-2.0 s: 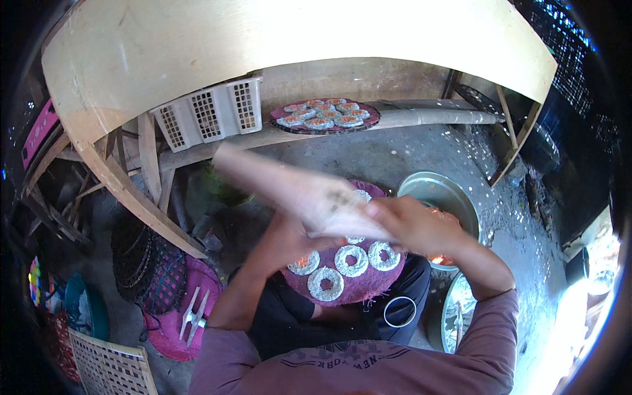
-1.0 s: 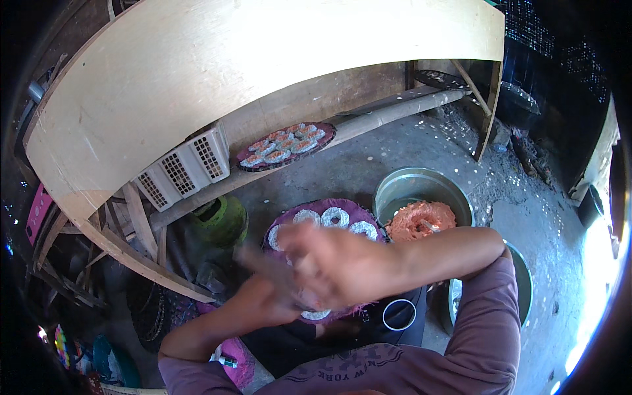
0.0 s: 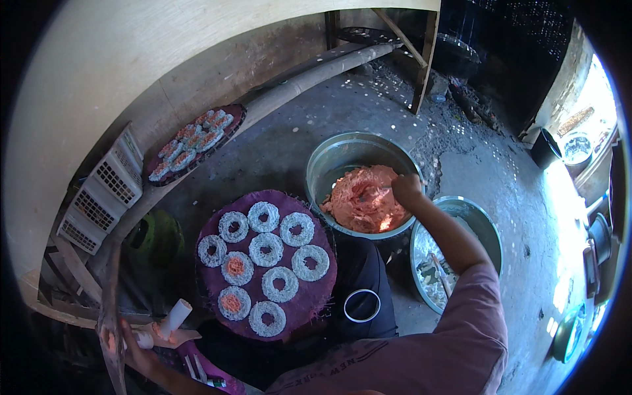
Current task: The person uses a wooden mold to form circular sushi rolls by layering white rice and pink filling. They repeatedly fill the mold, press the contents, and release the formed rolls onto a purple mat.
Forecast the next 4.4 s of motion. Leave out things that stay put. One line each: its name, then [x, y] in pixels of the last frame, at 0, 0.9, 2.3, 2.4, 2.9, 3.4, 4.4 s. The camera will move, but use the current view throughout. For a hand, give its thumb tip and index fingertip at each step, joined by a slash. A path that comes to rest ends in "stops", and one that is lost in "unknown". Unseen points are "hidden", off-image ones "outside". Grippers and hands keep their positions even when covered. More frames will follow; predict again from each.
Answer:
wooden press plunger: [168, 334] hidden [141, 298] [143, 298] [145, 287] [147, 275] [295, 268]
wooden press mold with tube: [113, 341] [160, 285] [200, 254] [210, 254] [187, 234] [185, 213] [166, 267]
long wooden spatula: [387, 187] [389, 194] [209, 262] [219, 264] [171, 221] [233, 228] [382, 209]
left hand: [119, 319]/[102, 315] [159, 281]/[145, 276] [201, 252]/[184, 246] [203, 250]/[190, 248] [200, 230]/[179, 223] [193, 209]/[172, 198] [191, 255]/[190, 250]
right hand: [397, 191]/[399, 190] [406, 194]/[410, 191] [267, 245]/[244, 235] [265, 254]/[241, 244] [241, 253]/[215, 222] [278, 255]/[261, 230] [293, 239]/[263, 262]

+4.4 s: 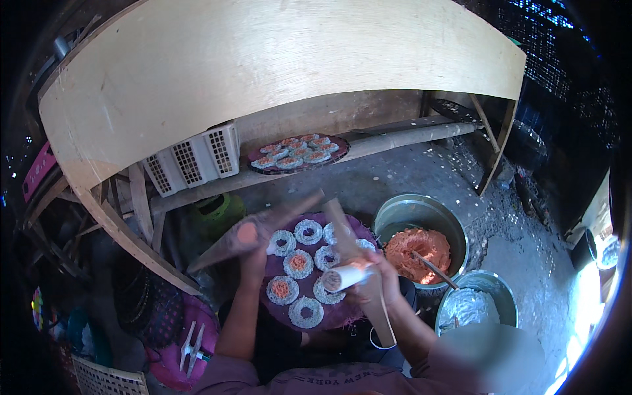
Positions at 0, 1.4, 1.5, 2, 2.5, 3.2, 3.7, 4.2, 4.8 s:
wooden press plunger: [360, 272] [330, 263] [324, 270] [316, 278] [342, 247] [340, 258] [342, 227] [335, 229] [312, 207]
wooden press mold with tube: [247, 234] [314, 286] [312, 290] [307, 298] [328, 267] [329, 274] [336, 245] [329, 245] [305, 223]
left hand: [275, 234]/[275, 230] [241, 231]/[267, 216] [241, 243]/[261, 232] [238, 252]/[252, 248] [257, 212]/[275, 206] [270, 219]/[283, 220] [272, 199]/[289, 193] [271, 198]/[286, 196] [245, 187]/[258, 185]
right hand: [370, 247]/[336, 259] [356, 262]/[355, 301] [347, 269]/[353, 305] [338, 282]/[352, 313] [367, 247]/[366, 284] [360, 261]/[369, 294] [359, 226]/[367, 262] [353, 230]/[363, 263] [326, 203]/[349, 231]

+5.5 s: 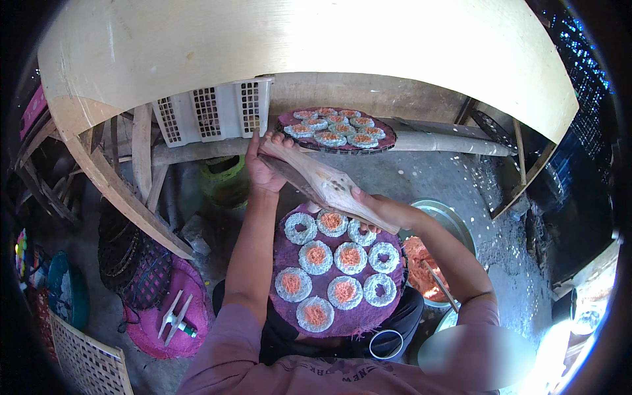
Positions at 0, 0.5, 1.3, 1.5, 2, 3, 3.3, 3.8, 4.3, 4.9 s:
wooden press plunger: [333, 187] [306, 195] [371, 201] [368, 201] [372, 200] [392, 231] [417, 236] [402, 259] [397, 267] [386, 244]
wooden press mold with tube: [316, 200] [297, 210] [362, 218] [361, 217] [362, 214] [382, 243] [402, 251] [390, 274] [381, 278] [374, 261]
left hand: [257, 136]/[268, 141] [233, 166]/[246, 165] [298, 163]/[310, 167] [304, 165]/[312, 170] [306, 148]/[317, 160] [331, 175]/[342, 186] [348, 168]/[362, 183] [340, 205]/[351, 214] [336, 201]/[339, 214] [305, 191]/[307, 205]
right hand: [355, 187]/[356, 222] [324, 193]/[349, 226] [390, 199]/[407, 233] [389, 201]/[407, 233] [398, 204]/[404, 235] [418, 236]/[424, 262] [440, 241]/[430, 273] [426, 262]/[427, 295] [437, 260]/[406, 290] [389, 295]/[383, 284]

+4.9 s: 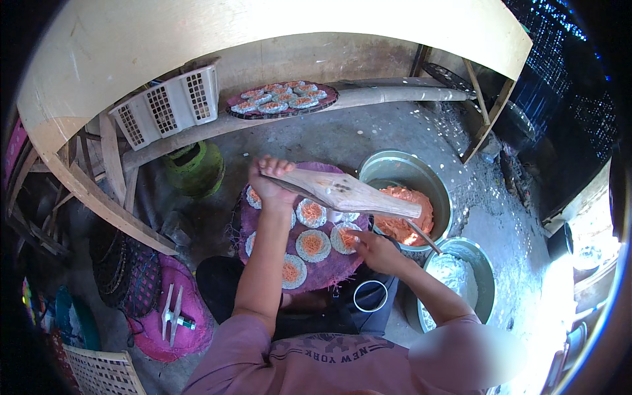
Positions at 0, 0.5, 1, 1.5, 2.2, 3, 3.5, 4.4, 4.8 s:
wooden press plunger: [341, 191] [183, 272] [171, 298] [173, 288] [163, 283] [261, 258] hidden hidden hidden
wooden press mold with tube: [333, 209] [175, 299] [165, 315] [163, 302] [199, 290] [247, 271] hidden hidden hidden
purple-lined tray of dough rings: [302, 228] [302, 228] [306, 233] [414, 140] [375, 84] [366, 86] stops
dark woven tray with blue binding: [139, 281] [139, 281] [139, 281] [139, 281] [139, 281] [139, 281] [142, 284] [141, 298] [143, 290]
left hand: [255, 157]/[258, 168] [73, 278]/[101, 290] [78, 294]/[105, 301] [83, 271]/[109, 278] [84, 265]/[110, 278] [166, 221]/[197, 219] [138, 299]/[138, 300] [160, 329]/[149, 333] [137, 279]/[124, 268]
right hand: [358, 242]/[351, 233] [375, 218]/[376, 209] [374, 220]/[360, 219] [467, 178]/[453, 167] [393, 91]/[389, 93] [300, 277]/[297, 275] [429, 167]/[400, 175] [406, 135]/[381, 142] [424, 131]/[402, 137]

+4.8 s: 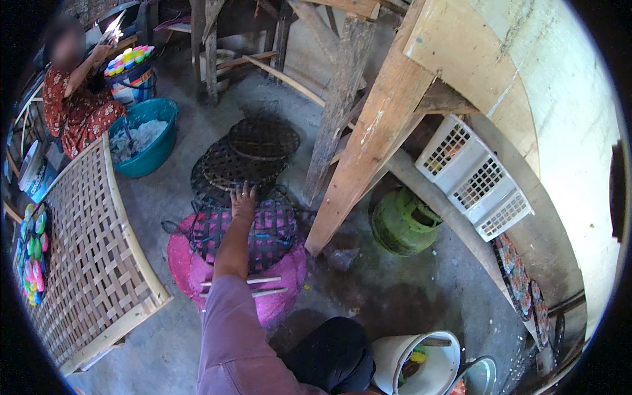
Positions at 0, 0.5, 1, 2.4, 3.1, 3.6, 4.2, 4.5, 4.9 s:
large round woven bamboo tray: [235, 174] [234, 182] [202, 237] [403, 355] [422, 382] stops
small dark round woven tray: [264, 139] [264, 139] [254, 206] [201, 235] stops
round purple cloth: [242, 272] [242, 272] [242, 272] [242, 272] [242, 272] [240, 278] [287, 287] [426, 337] [424, 357]
left hand: [249, 205]/[251, 185] [244, 215]/[242, 197] [185, 271]/[181, 260] [312, 360]/[324, 346] [290, 294]/[286, 279] [297, 275]/[293, 262] [288, 264]/[291, 260] [426, 378]/[430, 370] outside

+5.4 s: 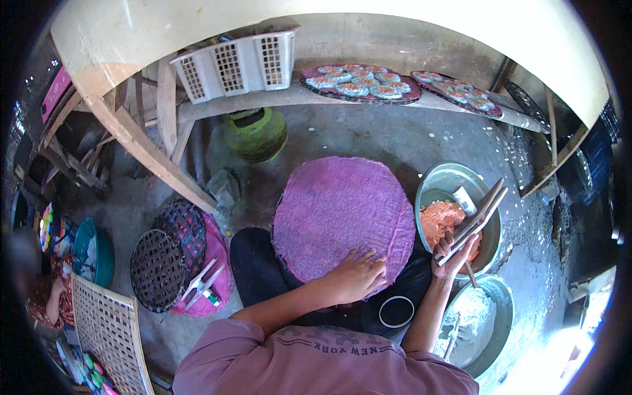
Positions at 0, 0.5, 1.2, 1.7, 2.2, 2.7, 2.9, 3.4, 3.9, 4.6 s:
round purple cloth: [343, 223] [344, 229] [344, 229] [345, 229] [341, 236] [334, 239] [334, 239] [334, 239] [334, 239] hidden
white plastic ring: [396, 312] [399, 310] [306, 239] [313, 266] [313, 266] [313, 266] [313, 266] [313, 266] [313, 266] hidden
left hand: [382, 278]/[383, 263] [382, 320]/[383, 315] [299, 267]/[294, 247] [273, 247]/[274, 234] [289, 288]/[288, 272] [279, 287]/[278, 279] [280, 297]/[276, 288] [297, 285]/[287, 260] [280, 275]/[252, 252] [278, 276]/[251, 256]
right hand: [477, 236]/[458, 223] [477, 237]/[459, 220] [478, 236]/[458, 221] [478, 236]/[460, 220] [478, 236]/[459, 220] [479, 237]/[460, 224] [480, 238]/[463, 223] [471, 233]/[472, 218] [405, 216]/[423, 188] [317, 194]/[316, 179]

